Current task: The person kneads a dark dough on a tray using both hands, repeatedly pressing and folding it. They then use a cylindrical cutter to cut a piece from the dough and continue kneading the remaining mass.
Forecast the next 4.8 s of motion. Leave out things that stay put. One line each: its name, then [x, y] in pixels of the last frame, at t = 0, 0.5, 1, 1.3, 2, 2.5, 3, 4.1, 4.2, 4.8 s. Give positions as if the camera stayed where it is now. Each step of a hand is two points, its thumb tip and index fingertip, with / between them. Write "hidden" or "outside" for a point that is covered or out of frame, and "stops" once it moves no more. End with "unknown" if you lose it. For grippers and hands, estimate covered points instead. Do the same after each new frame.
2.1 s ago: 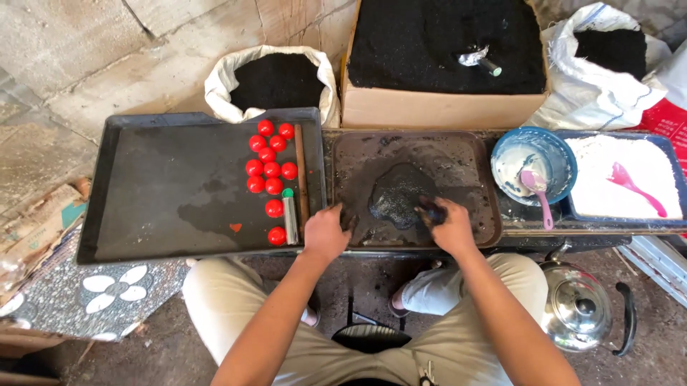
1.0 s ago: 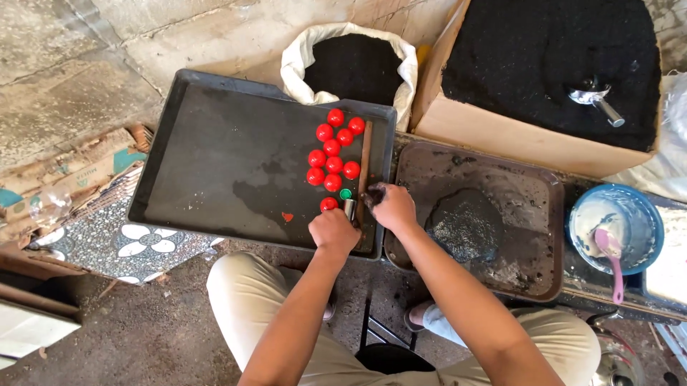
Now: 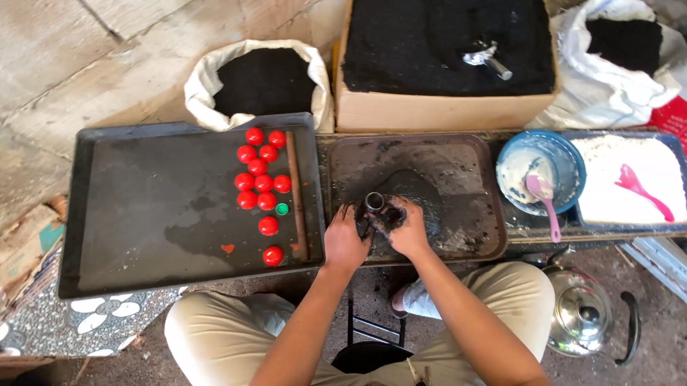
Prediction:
metal tube cutter: [370, 207] [380, 203] [359, 209] [359, 214] stops
left hand: [368, 231]/[353, 207] [375, 216]/[364, 199] [363, 217]/[351, 205] [361, 224]/[348, 210] [361, 222]/[353, 208] [356, 224]/[345, 209] [359, 226]/[342, 208] [360, 219]/[346, 212] stops
right hand: [368, 216]/[377, 209] [391, 200]/[382, 204] [369, 223]/[371, 215] [377, 222]/[380, 213] [371, 217]/[372, 204] [364, 221]/[367, 214] [429, 237]/[429, 184] [419, 231]/[421, 198] [422, 227]/[420, 199] [424, 218]/[419, 206]

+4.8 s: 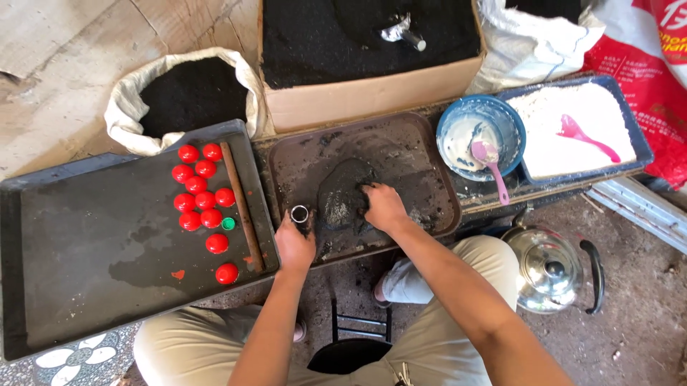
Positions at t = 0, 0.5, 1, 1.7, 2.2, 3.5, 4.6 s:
small lump of dark dough: hidden [369, 187] [371, 190] [368, 196] [384, 176] [376, 176] [389, 196]
right hand: [371, 206]/[364, 194] [366, 195]/[369, 186] [367, 197]/[364, 180] [390, 209]/[365, 197] [377, 194]/[381, 175] [371, 167]/[363, 161] [391, 173]/[383, 174]

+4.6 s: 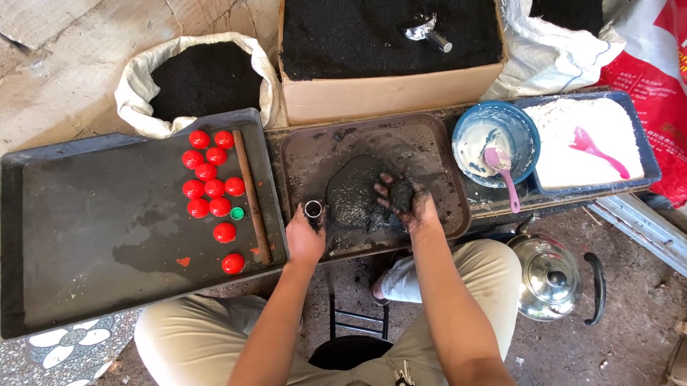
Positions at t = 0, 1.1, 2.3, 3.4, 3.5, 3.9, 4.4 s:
small lump of dark dough: [401, 196] [375, 185] [382, 171] [372, 189] [371, 190] [375, 191] [382, 191]
left hand: [318, 229]/[297, 206] [318, 224]/[298, 205] [318, 226]/[299, 206] [317, 223]/[299, 204] [316, 223]/[298, 204] [316, 224]/[299, 204] [342, 229]/[342, 220]
right hand: [405, 173]/[397, 174] [369, 192]/[379, 184] [366, 168]/[373, 169] [358, 183]/[365, 186] [374, 181]/[381, 192] [378, 174]/[368, 175] [382, 175]/[375, 170]

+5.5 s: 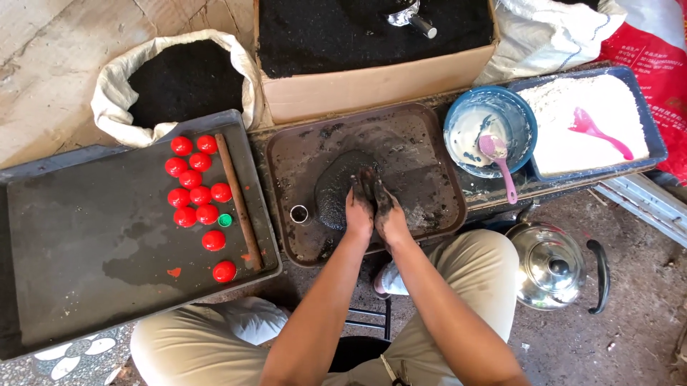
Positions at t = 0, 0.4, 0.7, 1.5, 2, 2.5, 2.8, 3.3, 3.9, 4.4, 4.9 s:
metal tube cutter: [299, 214] [299, 214] [299, 214] [299, 214] [299, 214] [299, 214] [299, 214] [299, 214] [300, 222] [299, 230] [301, 231]
small lump of dark dough: [370, 190] [372, 183] [365, 182] [376, 186] [368, 199] [355, 185] [361, 189] [361, 199] [303, 200] [295, 212] [298, 215]
left hand: [352, 187]/[363, 178] [344, 179]/[363, 171] [347, 175]/[359, 165] [362, 182]/[373, 173] [350, 214]/[330, 188] [329, 201]/[344, 187] [343, 203]/[348, 188] [356, 223]/[348, 205] [311, 229]/[282, 214] [306, 227]/[291, 217] [309, 231]/[289, 219]
right hand: [374, 202]/[371, 193] [363, 184]/[369, 157] [370, 207]/[373, 183] [377, 183]/[373, 171] [374, 186]/[369, 170] [354, 183]/[353, 159] [353, 205]/[355, 171] [351, 219]/[350, 187] [297, 217]/[294, 180] [297, 225]/[282, 198] [303, 226]/[287, 207]

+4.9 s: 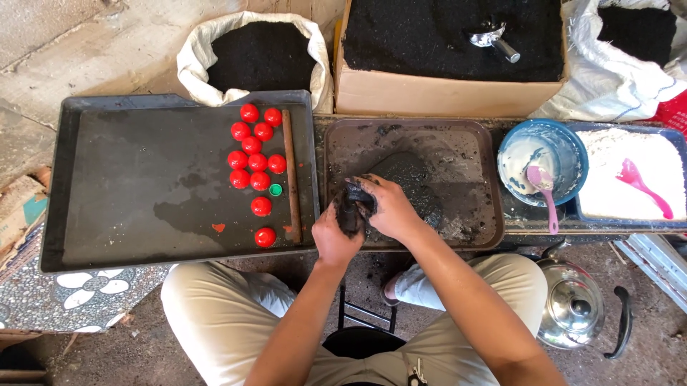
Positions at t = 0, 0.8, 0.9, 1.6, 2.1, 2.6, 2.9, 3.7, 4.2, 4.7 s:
metal tube cutter: [350, 212] hidden hidden hidden hidden hidden hidden [354, 196] stops
left hand: [357, 214]/[341, 198] [353, 209]/[347, 198] [352, 211]/[347, 199] [355, 215]/[336, 190] [373, 195]/[355, 175] [361, 203]/[349, 180] [358, 207]/[352, 186] [345, 198]/[344, 194] [352, 195]/[352, 190] [350, 194]/[344, 183]
right hand: [359, 205]/[350, 184] [363, 204]/[347, 185] [363, 204]/[346, 183] [383, 209]/[345, 184] [394, 193]/[369, 171] [372, 196]/[360, 178] [367, 201]/[354, 182] [376, 199]/[359, 180] [378, 195]/[363, 179] [379, 201]/[362, 174]

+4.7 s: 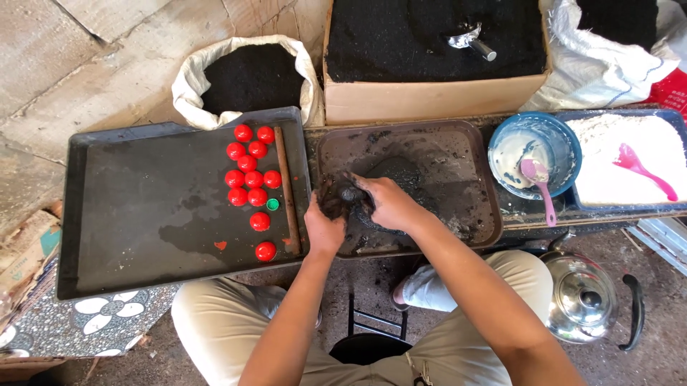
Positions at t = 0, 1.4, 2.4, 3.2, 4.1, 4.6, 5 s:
left hand: [340, 203]/[334, 193] [339, 208]/[339, 206] [342, 213]/[333, 198] [336, 210]/[334, 211] [342, 219]/[333, 194] [344, 217]/[340, 197] [339, 203]/[338, 204]
right hand: [367, 207]/[348, 183] [362, 202]/[360, 205] [365, 200]/[357, 191] [372, 202]/[365, 202] [372, 200]/[363, 197] stops

